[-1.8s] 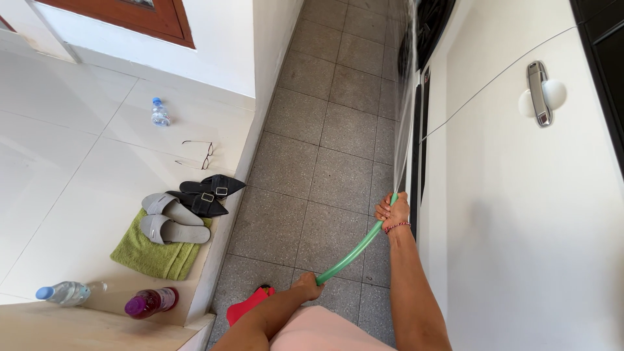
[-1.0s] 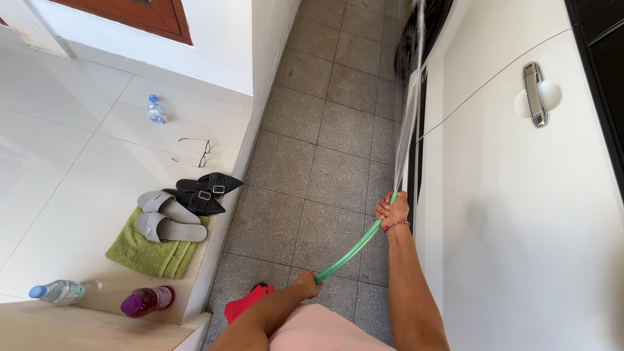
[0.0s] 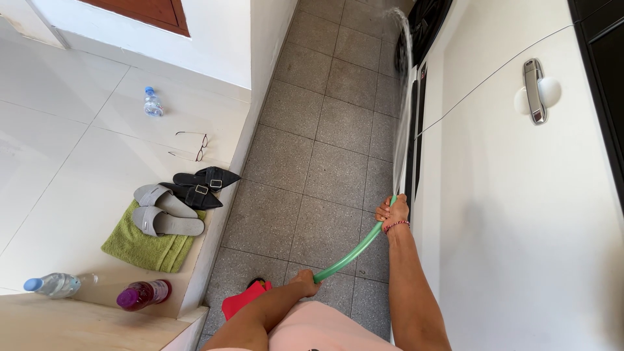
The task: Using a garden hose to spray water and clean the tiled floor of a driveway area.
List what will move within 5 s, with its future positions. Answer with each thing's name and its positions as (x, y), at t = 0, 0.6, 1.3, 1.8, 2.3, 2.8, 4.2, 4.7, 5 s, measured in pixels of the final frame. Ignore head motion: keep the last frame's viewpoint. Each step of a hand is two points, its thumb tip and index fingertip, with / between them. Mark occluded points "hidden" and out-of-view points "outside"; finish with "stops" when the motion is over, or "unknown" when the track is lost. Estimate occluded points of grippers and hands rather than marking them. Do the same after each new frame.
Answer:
green garden hose: (355, 253) (352, 253) (349, 252) (349, 255) (347, 254) (343, 251) (336, 249) stops
left hand: (324, 282)/(312, 281) (325, 282)/(313, 282) (322, 282)/(309, 282) (322, 285)/(309, 284) (319, 286)/(309, 284) (337, 268)/(329, 272) (330, 264)/(324, 271) stops
right hand: (394, 198)/(389, 205) (388, 194)/(385, 201) (376, 189)/(371, 196) (375, 191)/(371, 197) (373, 190)/(370, 197) (366, 202)/(356, 210) stops

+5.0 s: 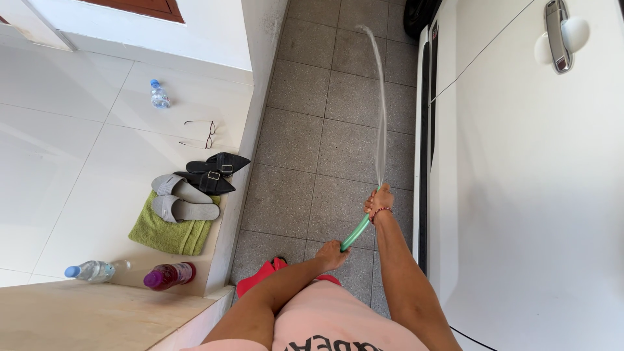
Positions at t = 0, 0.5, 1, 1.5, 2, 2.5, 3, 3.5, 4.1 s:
green garden hose: (356, 233) (356, 235) (356, 240) (355, 246) (353, 245) (350, 244) (349, 244) (344, 238) (344, 229)
left hand: (350, 249)/(343, 254) (347, 251)/(340, 254) (346, 255)/(338, 258) (346, 258)/(336, 258) (343, 260)/(335, 260) (341, 259)/(332, 262) (340, 258)/(331, 259) (336, 254)/(328, 256) (336, 245)/(329, 249)
right hand: (384, 187)/(373, 195) (385, 192)/(374, 198) (384, 197)/(371, 203) (382, 202)/(371, 210) (380, 202)/(369, 210) (366, 194)/(356, 204) (373, 197)/(363, 207) (354, 189)/(347, 200) (347, 181)/(341, 193)

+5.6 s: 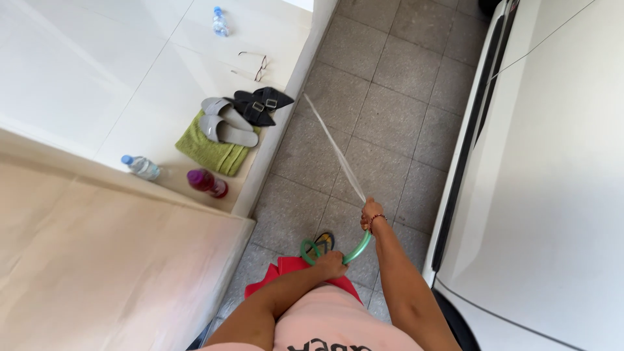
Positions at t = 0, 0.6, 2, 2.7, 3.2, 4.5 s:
green garden hose: (359, 250) (343, 262) (367, 250) (385, 242) (374, 226) (332, 141)
left hand: (348, 263)/(341, 263) (331, 277)/(326, 274) (355, 265)/(351, 264) (375, 257)/(369, 255) (361, 240)/(358, 239) (323, 151)/(319, 155)
right hand: (370, 202)/(364, 211) (358, 214)/(352, 223) (399, 208)/(388, 216) (419, 203)/(409, 208) (412, 191)/(398, 196) (365, 110)/(353, 116)

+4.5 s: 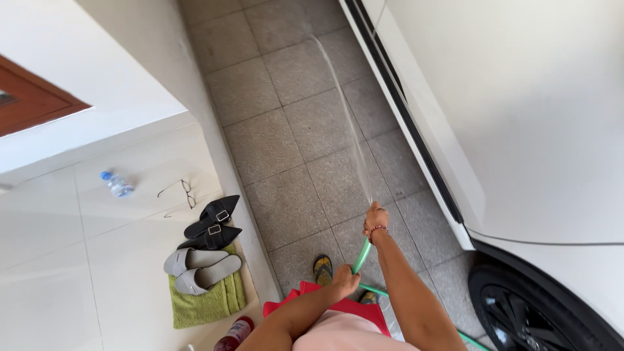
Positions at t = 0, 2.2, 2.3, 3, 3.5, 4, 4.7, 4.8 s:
green garden hose: (362, 257) (371, 244) (373, 244) (388, 249) (393, 255) (378, 270) (338, 344) (339, 347)
left hand: (359, 272)/(356, 275) (366, 260)/(358, 262) (368, 261)/(361, 263) (380, 262)/(376, 261) (383, 267)/(379, 265) (368, 284)/(366, 282) outside outside
right hand: (377, 205)/(368, 218) (380, 196)/(373, 206) (384, 197)/(377, 207) (406, 198)/(394, 207) (411, 203)/(408, 214) (399, 216)/(393, 227) (341, 278)/(338, 290) (336, 281)/(336, 291)

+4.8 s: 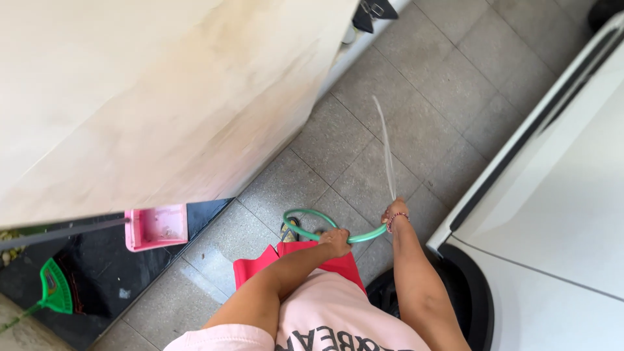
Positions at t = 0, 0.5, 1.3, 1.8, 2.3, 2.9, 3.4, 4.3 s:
green garden hose: (358, 239) (347, 262) (347, 268) (374, 256) (383, 267) (347, 222) (342, 203) (350, 203)
left hand: (350, 243)/(344, 238) (335, 277)/(330, 268) (342, 285)/(333, 278) (379, 273)/(367, 272) (397, 292)/(388, 287) (363, 235)/(359, 236) (359, 212)/(356, 213) (371, 211)/(368, 212)
right hand: (393, 200)/(385, 207) (375, 211)/(369, 219) (343, 216)/(344, 227) (340, 211)/(348, 221) (331, 232)/(342, 239) (288, 222)/(301, 222) (293, 219)/(302, 213) (292, 216)/(306, 213)

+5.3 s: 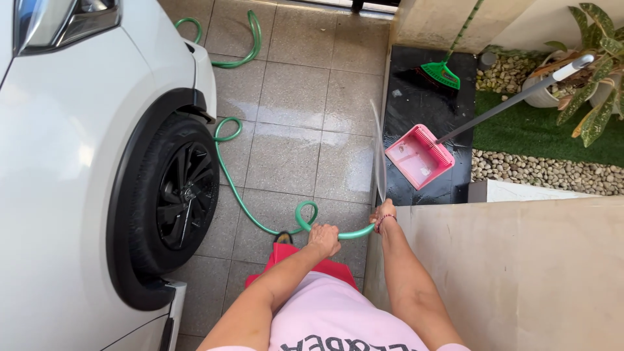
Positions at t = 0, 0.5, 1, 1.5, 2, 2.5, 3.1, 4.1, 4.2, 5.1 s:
green garden hose: (347, 235) (357, 194) (355, 144) (356, 95) (381, 37) (395, 4) outside outside outside outside
left hand: (337, 243)/(333, 238) (346, 199)/(344, 198) (345, 140)/(343, 141) (348, 86)/(344, 91) (370, 31)/(367, 36) outside outside outside outside outside
right hand: (387, 199)/(382, 205) (394, 164)/(389, 169) (396, 119)/(386, 126) (381, 71)/(374, 76) (395, 13)/(391, 20) outside outside outside outside outside

